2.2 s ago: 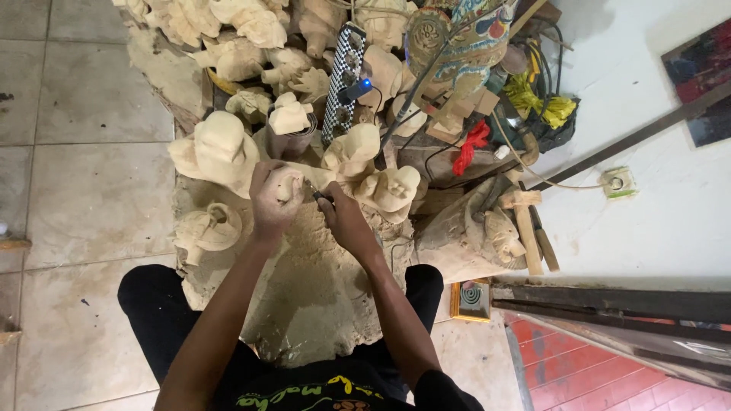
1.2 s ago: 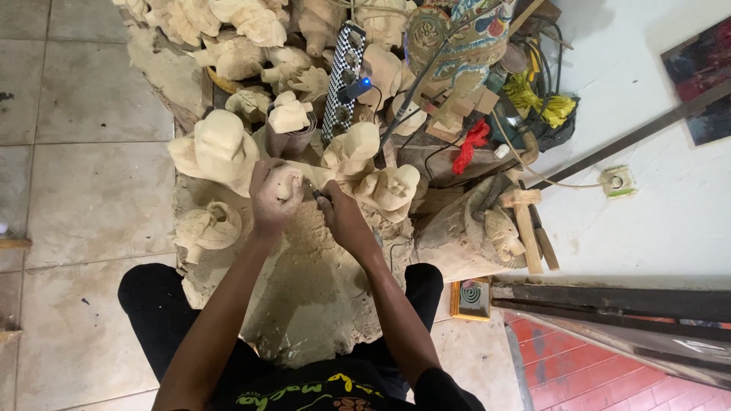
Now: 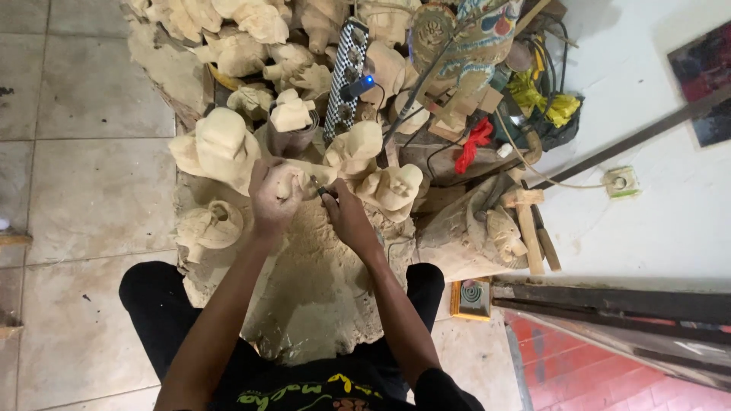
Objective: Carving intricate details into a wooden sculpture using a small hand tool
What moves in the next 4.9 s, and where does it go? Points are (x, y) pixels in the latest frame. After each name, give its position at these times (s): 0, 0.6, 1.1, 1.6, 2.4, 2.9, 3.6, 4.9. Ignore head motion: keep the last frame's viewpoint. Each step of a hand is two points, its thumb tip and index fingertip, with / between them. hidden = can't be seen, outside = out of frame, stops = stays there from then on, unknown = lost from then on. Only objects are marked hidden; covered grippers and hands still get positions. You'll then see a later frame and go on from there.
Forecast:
small black-handled carving knife: (324, 192) (325, 203) (320, 199) (322, 194) (328, 194) (338, 201) stops
left hand: (301, 179)/(299, 171) (279, 175)/(281, 164) (275, 170)/(278, 162) (281, 172)/(282, 163) (298, 177)/(298, 169) (301, 181)/(301, 173) (300, 178)/(299, 170) (287, 164)/(289, 156)

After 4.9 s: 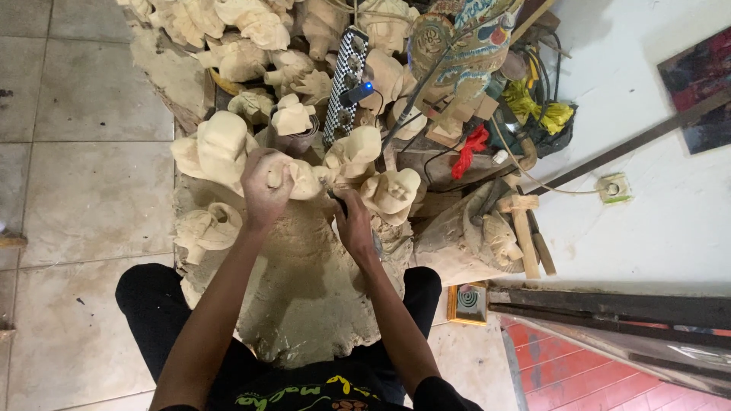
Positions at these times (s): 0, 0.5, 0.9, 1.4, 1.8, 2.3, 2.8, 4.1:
pale wooden puppet head carving: (297, 179) (292, 178) (292, 179) (292, 179) (294, 180) (299, 195) stops
left hand: (286, 164)/(288, 156) (279, 164)/(281, 157) (281, 164)/(283, 157) (281, 167)/(281, 159) (294, 194)/(285, 160) (319, 169)/(298, 148) (302, 156)/(305, 150) (295, 155)/(298, 145)

